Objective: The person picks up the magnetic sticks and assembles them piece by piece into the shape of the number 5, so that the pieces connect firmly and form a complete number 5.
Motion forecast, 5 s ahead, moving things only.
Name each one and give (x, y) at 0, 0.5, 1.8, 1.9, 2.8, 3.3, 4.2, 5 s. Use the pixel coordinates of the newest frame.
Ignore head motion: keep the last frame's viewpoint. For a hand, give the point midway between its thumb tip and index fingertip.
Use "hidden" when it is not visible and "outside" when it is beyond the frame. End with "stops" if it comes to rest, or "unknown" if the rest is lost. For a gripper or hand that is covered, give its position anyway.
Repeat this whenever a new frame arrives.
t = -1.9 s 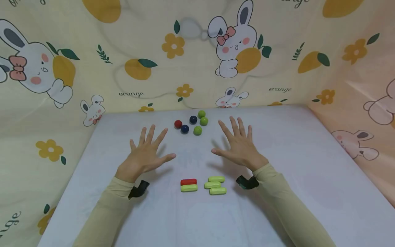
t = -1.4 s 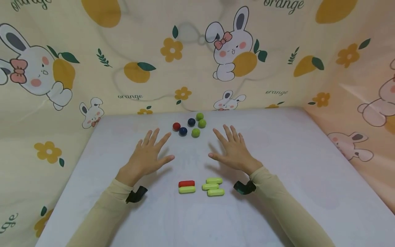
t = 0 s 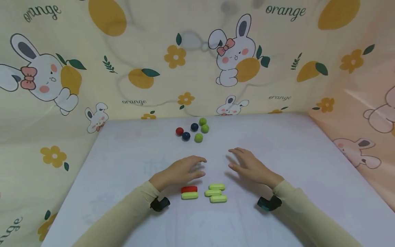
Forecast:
light green magnetic stick: (217, 187) (217, 187) (217, 185) (216, 183) (196, 158) (192, 151) stops
green magnetic ball: (199, 138) (199, 138) (199, 138) (199, 138) (199, 138) (199, 138) (201, 141) (206, 143)
left hand: (209, 168) (218, 175) (223, 182) (222, 181) (202, 160) (197, 152) stops
right hand: (232, 158) (234, 161) (232, 160) (231, 159) (221, 152) (211, 143) (204, 141) (209, 143)

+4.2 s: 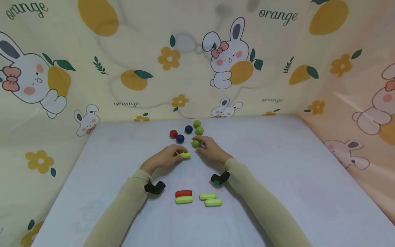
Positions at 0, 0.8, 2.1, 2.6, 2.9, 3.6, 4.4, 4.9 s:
green magnetic ball: (196, 143) (200, 146) (198, 149) (196, 152) stops
left hand: (189, 155) (189, 154) (188, 153) (189, 153) (189, 153) (190, 154) (184, 146) (175, 137)
right hand: (198, 144) (204, 145) (201, 149) (200, 152) stops

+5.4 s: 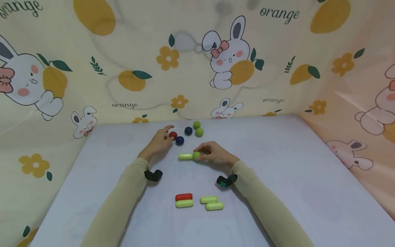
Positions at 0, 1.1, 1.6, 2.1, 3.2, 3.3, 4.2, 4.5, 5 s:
red magnetic ball: (173, 135) (167, 139) (166, 144) (166, 146) (171, 156) (171, 156) (174, 157) stops
left hand: (177, 132) (174, 140) (173, 144) (173, 147) (178, 157) stops

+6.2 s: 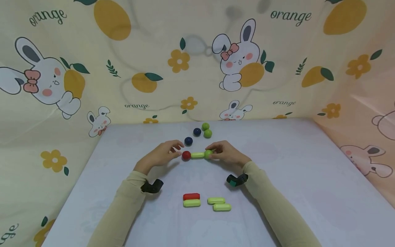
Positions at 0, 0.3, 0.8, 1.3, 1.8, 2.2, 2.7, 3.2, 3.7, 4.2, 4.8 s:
red magnetic stick: (191, 196) (191, 196) (191, 196) (191, 196) (191, 196) (191, 196) (191, 196) (191, 196) (192, 196) (193, 183) (190, 169)
left hand: (186, 151) (188, 150) (192, 151) (192, 158) (196, 173) (199, 185) (198, 191) (199, 195) (198, 195) (198, 184) (196, 168)

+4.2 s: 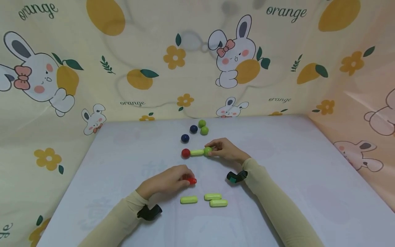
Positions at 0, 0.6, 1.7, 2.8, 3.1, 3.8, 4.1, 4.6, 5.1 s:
red magnetic stick: (190, 180) (187, 166) (187, 164) stops
left hand: (195, 181) (193, 165) (191, 162) stops
right hand: (210, 151) (210, 151) (210, 151) (210, 151) (210, 151) (210, 148) (211, 142) (212, 131) (209, 129)

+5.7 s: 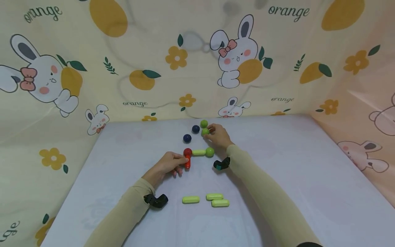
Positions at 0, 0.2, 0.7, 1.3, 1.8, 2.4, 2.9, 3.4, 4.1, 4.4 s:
green magnetic ball: (206, 132) (205, 133) (203, 134) (201, 141) (192, 153) (188, 169) (187, 172) (186, 172) (187, 168) (187, 168)
right hand: (209, 132) (208, 132) (207, 134) (204, 141) (196, 155) (193, 169) (193, 168) (192, 169) (193, 166) (192, 166)

